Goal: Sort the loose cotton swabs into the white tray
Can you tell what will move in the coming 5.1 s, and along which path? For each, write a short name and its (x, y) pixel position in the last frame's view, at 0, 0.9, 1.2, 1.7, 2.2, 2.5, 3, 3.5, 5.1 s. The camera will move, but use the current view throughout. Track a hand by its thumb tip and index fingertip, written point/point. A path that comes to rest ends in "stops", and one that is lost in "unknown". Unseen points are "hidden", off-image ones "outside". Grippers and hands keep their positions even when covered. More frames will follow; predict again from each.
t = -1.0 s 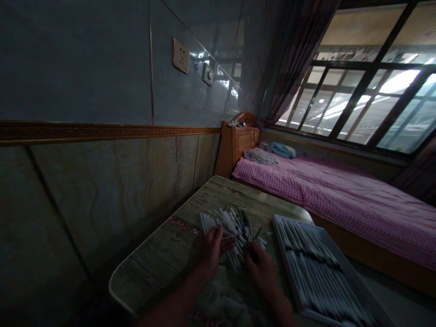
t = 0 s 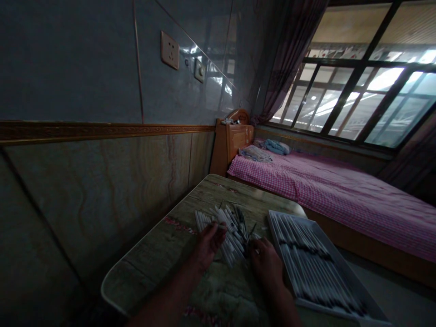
white pen-like swab stick: (220, 226) (229, 233) (231, 235) (230, 235) (230, 237) (231, 238) (231, 239) (231, 239) (266, 245)
left hand: (219, 226)/(217, 224) (229, 233)/(226, 233) (230, 234)/(227, 234) (230, 236)/(225, 234) (233, 240)/(227, 238) (234, 240)/(228, 239) (234, 241)/(228, 240) (234, 241)/(227, 240) (263, 261)/(265, 261)
right hand: (253, 247)/(249, 245) (244, 242)/(243, 241) (242, 243)/(242, 241) (243, 245)/(240, 243) (244, 248)/(238, 252) (243, 245)/(241, 253) (244, 246)/(239, 256) (244, 245)/(239, 255) (279, 231)/(270, 239)

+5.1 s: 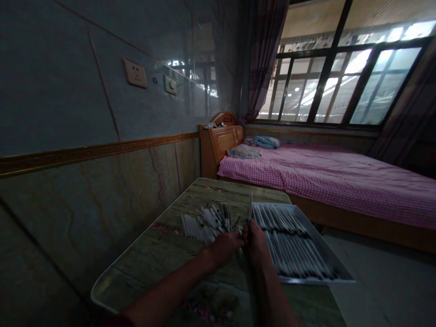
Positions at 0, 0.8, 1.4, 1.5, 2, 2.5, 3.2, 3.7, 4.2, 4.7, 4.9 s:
white pen-like swab stick: (243, 233) (205, 219) (206, 226) (206, 228) (212, 228) (212, 230) (213, 231) (213, 234) (249, 220) (265, 216) (258, 214)
left hand: (241, 249)/(243, 248) (203, 222)/(201, 217) (198, 219)/(197, 220) (198, 219)/(197, 220) (201, 222)/(203, 220) (201, 222)/(201, 223) (203, 224)/(203, 225) (203, 222)/(203, 225) (196, 218)/(200, 217) (198, 219)/(202, 220) (199, 219)/(203, 222)
right hand: (251, 219)/(247, 228) (229, 229)/(227, 235) (217, 243)/(215, 238) (219, 242)/(215, 237) (225, 237)/(222, 234) (226, 237)/(223, 235) (225, 240)/(220, 234) (219, 236)/(218, 245) (260, 230)/(257, 232) (270, 219)/(270, 222) (259, 218)/(257, 218)

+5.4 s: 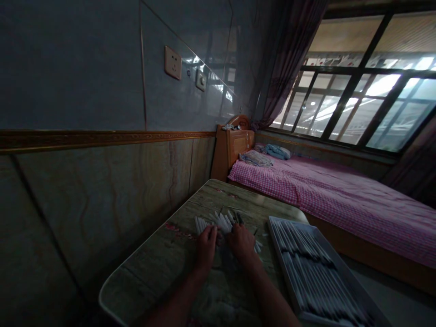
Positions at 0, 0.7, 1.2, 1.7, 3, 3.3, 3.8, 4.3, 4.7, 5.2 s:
white pen-like swab stick: hidden (224, 237) (222, 235) (222, 232) (224, 231) (225, 232) (228, 233) (228, 235) (233, 240) (233, 241)
left hand: (218, 226)/(220, 231) (224, 230)/(223, 237) (221, 226)/(221, 234) (217, 224)/(217, 228) (220, 227)/(219, 229) (221, 227)/(220, 228) (223, 230)/(223, 231) (226, 232)/(224, 234) (234, 239)/(230, 239) (234, 241)/(230, 239)
right hand: (232, 234)/(232, 232) (241, 234)/(239, 238) (253, 235)/(253, 236) (242, 239)/(242, 244) (270, 233)/(258, 230) (268, 252)/(262, 248) (253, 254)/(251, 260) (256, 253)/(251, 253) (247, 246)/(246, 244) (244, 247)/(244, 246)

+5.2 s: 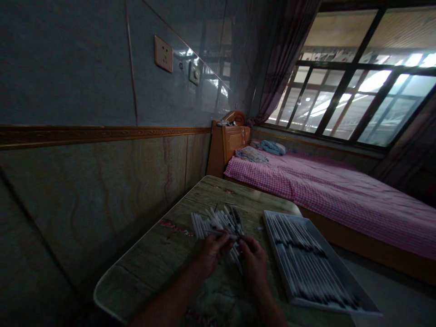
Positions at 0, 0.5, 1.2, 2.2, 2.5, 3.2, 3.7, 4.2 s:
right hand: (239, 241)/(239, 240) (240, 243)/(238, 244) (243, 246)/(238, 252) (242, 245)/(239, 254) (241, 245)/(238, 254) (240, 243)/(233, 257) (261, 249)/(254, 242) (260, 251)/(256, 249)

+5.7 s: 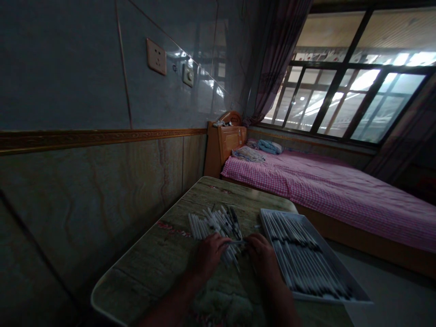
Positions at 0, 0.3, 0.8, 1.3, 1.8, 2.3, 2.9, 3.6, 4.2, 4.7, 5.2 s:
right hand: (249, 245)/(242, 242) (248, 248)/(242, 247) (247, 243)/(242, 242) (247, 241)/(244, 244) (255, 235)/(244, 244) (243, 242)/(241, 237) (248, 243)/(242, 240) (254, 237)/(249, 245) (265, 254)/(262, 257) (255, 240)/(254, 240) (247, 241)/(249, 242)

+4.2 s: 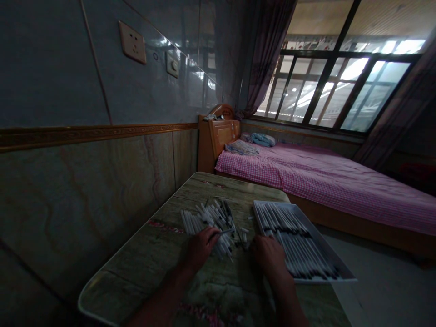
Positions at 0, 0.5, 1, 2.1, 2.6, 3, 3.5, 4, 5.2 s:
white pen-like swab stick: (225, 232) (231, 233) (231, 233) (230, 241) (217, 235) (280, 241) (285, 254) hidden hidden
left hand: (218, 236)/(222, 235) (219, 238)/(223, 237) (219, 238)/(224, 237) (221, 244)/(224, 244) (216, 229)/(220, 228) (220, 231)/(219, 227) (204, 222)/(205, 221) (204, 222)/(206, 228) (213, 225)/(213, 230)
right hand: (258, 244)/(255, 246) (247, 231)/(246, 231) (239, 234)/(241, 233) (236, 247)/(237, 249) (219, 248)/(220, 254) (282, 245)/(279, 244) (297, 261)/(295, 261) (234, 252)/(233, 250) (248, 247)/(244, 244)

